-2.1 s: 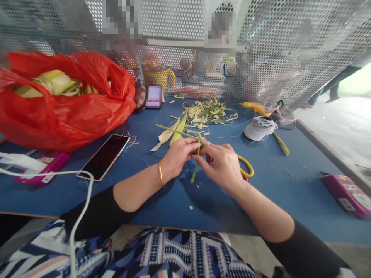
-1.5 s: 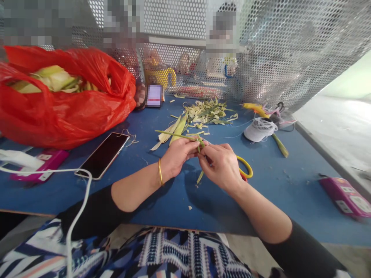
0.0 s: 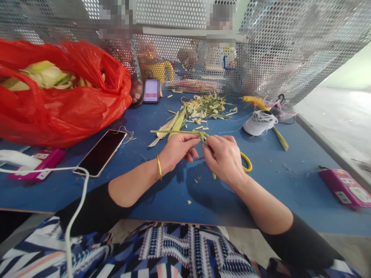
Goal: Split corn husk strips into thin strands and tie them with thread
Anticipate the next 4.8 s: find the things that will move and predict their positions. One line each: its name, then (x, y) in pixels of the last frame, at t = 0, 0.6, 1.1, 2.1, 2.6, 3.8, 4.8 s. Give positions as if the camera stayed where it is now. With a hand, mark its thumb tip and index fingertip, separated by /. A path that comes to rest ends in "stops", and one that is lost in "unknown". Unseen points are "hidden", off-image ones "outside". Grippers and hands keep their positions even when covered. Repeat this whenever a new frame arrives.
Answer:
knotted green corn husk strips: (202, 137) (199, 139) (197, 140) (197, 141) (203, 148) (209, 158) (197, 140)
left hand: (203, 140)/(205, 140) (201, 133)/(200, 139) (194, 136)/(199, 138) (197, 137)/(202, 137) (206, 141)/(207, 153) (219, 161)/(217, 172) (200, 132)/(204, 139)
right hand: (206, 145)/(206, 155) (202, 149)/(201, 157) (200, 153)/(198, 159) (206, 143)/(206, 151) (202, 139)/(207, 146) (197, 144)/(204, 151) (208, 131)/(210, 144)

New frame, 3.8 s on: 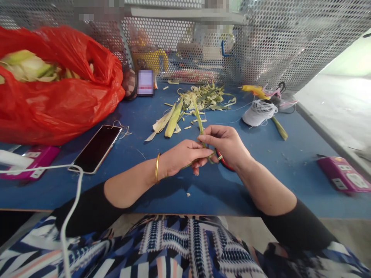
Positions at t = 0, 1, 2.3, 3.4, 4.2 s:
knotted green corn husk strips: (207, 151) (194, 132) (202, 143) (206, 148) (192, 131)
left hand: (218, 153)/(215, 164) (198, 124)/(202, 131) (208, 143)/(206, 152) (207, 146)/(210, 154) (198, 130)/(198, 133)
right hand: (194, 137)/(202, 143) (206, 122)/(208, 136) (199, 130)/(204, 139) (202, 130)/(202, 136) (195, 139)/(202, 148)

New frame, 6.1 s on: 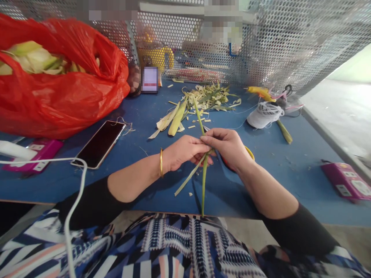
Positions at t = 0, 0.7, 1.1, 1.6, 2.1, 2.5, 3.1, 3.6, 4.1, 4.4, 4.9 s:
knotted green corn husk strips: (207, 152) (209, 147) (201, 131) (199, 132) (201, 129) (205, 132) (205, 130) (201, 131) (196, 134) (204, 150) (194, 139)
left hand: (213, 150)/(215, 155) (216, 147)/(214, 152) (202, 132)/(209, 130) (204, 133)/(208, 128) (202, 137)/(210, 124) (202, 144)/(209, 130) (206, 131)/(203, 136) (202, 129)/(202, 133) (201, 136)/(202, 133) (211, 150)/(211, 156) (194, 129)/(201, 136)
right hand: (199, 136)/(206, 143) (208, 130)/(209, 137) (200, 140)/(203, 145) (206, 135)/(206, 141) (203, 134)/(201, 134) (206, 137)/(207, 140) (210, 133)/(204, 134) (205, 134)/(199, 131) (202, 141)/(192, 141) (199, 135)/(201, 145) (201, 142)/(198, 147)

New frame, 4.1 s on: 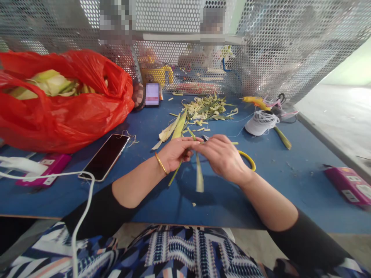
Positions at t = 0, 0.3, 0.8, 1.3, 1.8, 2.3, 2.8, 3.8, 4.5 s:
knotted green corn husk strips: (197, 144) (205, 159) (194, 148) (198, 141) (198, 140) (203, 140) (193, 136) (201, 145) (197, 139)
left hand: (202, 145)/(202, 142) (212, 159)/(212, 165) (194, 139)/(201, 145) (198, 140)/(205, 128) (203, 144)/(207, 138) (203, 143)/(204, 139) (193, 137)/(193, 133) (209, 153)/(206, 149) (199, 141)/(199, 138)
right hand: (202, 151)/(193, 151) (199, 145)/(202, 154) (201, 152)/(199, 156) (205, 146)/(201, 151) (192, 158)/(189, 161) (207, 136)/(210, 143) (203, 152)/(196, 153) (205, 145)/(209, 148) (214, 141)/(213, 144)

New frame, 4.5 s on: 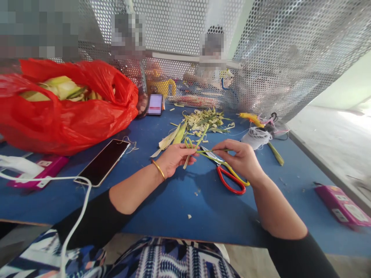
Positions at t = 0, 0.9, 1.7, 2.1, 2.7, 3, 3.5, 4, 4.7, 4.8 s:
knotted green corn husk strips: (196, 150) (197, 153) (199, 155) (202, 157) (208, 172) (207, 165) (205, 163) (193, 153) (194, 149) (194, 150)
left hand: (198, 152)/(198, 150) (201, 152)/(202, 151) (203, 156)/(200, 157) unknown
right hand: (212, 154)/(211, 156) (206, 144)/(203, 153) (205, 156)/(210, 166) (201, 156)/(207, 163) (212, 144)/(215, 152) (220, 138)/(223, 145) (221, 137)/(220, 143) (195, 166)/(191, 167) (188, 184)/(184, 185) (187, 188)/(183, 189)

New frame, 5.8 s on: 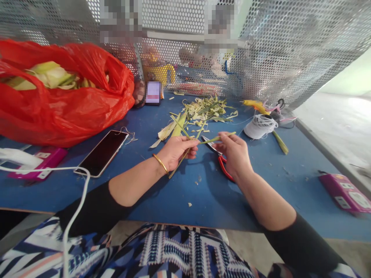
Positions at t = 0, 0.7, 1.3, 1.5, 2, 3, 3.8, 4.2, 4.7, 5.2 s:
knotted green corn husk strips: (196, 142) (205, 153) (208, 158) (211, 159) (209, 162) (200, 139) (197, 140) (195, 140) (204, 149) (200, 148)
left hand: (204, 142)/(198, 144) (208, 150)/(205, 157) (215, 155)/(207, 165) (223, 159)/(207, 171) (223, 163)/(213, 171) (210, 142)/(207, 144) (204, 140)/(203, 142) (205, 139)/(199, 145) (214, 153)/(207, 157) (208, 146)/(205, 154)
right hand: (220, 129)/(221, 134) (206, 138)/(210, 146) (200, 142)/(204, 154) (204, 141)/(206, 149) (199, 143)/(205, 153) (197, 151)/(199, 160) (198, 150)/(203, 162) (199, 149)/(205, 159) (204, 138)/(206, 148) (209, 132)/(206, 142)

